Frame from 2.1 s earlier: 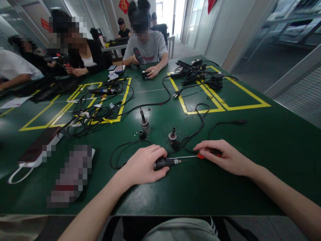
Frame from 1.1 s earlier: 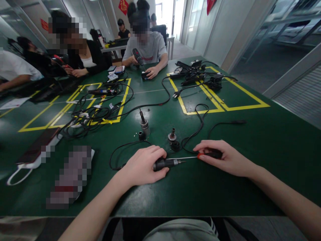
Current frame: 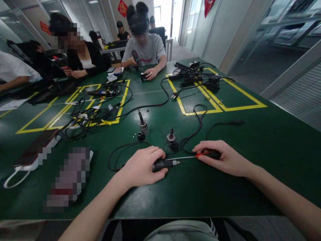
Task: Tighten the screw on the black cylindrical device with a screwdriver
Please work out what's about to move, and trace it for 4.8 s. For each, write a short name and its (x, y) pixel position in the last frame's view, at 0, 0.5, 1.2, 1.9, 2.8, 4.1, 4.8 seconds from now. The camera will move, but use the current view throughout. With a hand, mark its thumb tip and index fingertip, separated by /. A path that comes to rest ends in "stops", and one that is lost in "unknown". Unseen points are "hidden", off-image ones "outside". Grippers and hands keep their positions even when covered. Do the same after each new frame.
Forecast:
right hand: (196, 156)/(191, 154) (195, 157)/(192, 154) (194, 152)/(191, 156) (195, 149)/(190, 151) (195, 155)/(190, 153) (196, 152)/(188, 153) (195, 155)/(190, 154)

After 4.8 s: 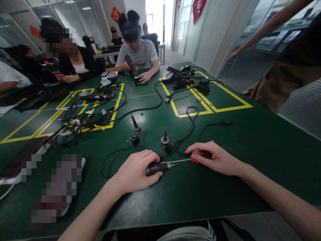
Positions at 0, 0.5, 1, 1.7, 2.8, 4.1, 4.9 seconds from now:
left hand: (157, 174)/(157, 168) (157, 173)/(156, 168) (157, 173)/(156, 169) (161, 171)/(155, 166) (157, 162)/(153, 169) (158, 159)/(151, 167) (157, 159)/(149, 167)

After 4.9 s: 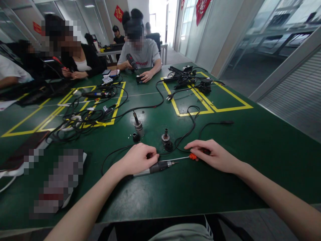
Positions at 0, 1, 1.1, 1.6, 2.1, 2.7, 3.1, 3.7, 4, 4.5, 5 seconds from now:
right hand: (188, 150)/(183, 152) (189, 153)/(183, 152) (188, 151)/(182, 152) (188, 154)/(183, 152) (189, 156)/(184, 151) (189, 156)/(184, 151) (190, 152)/(183, 152) (190, 152)/(183, 152) (190, 157)/(184, 151) stops

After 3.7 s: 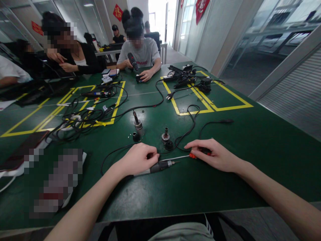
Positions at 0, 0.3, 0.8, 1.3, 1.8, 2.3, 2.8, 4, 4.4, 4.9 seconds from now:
right hand: (190, 151)/(183, 151) (190, 156)/(184, 150) (191, 155)/(185, 151) (190, 154)/(185, 152) (189, 152)/(183, 152) (189, 151)/(183, 152) (190, 151)/(182, 151) (189, 153)/(182, 152) (190, 158)/(184, 152) (192, 157)/(186, 152)

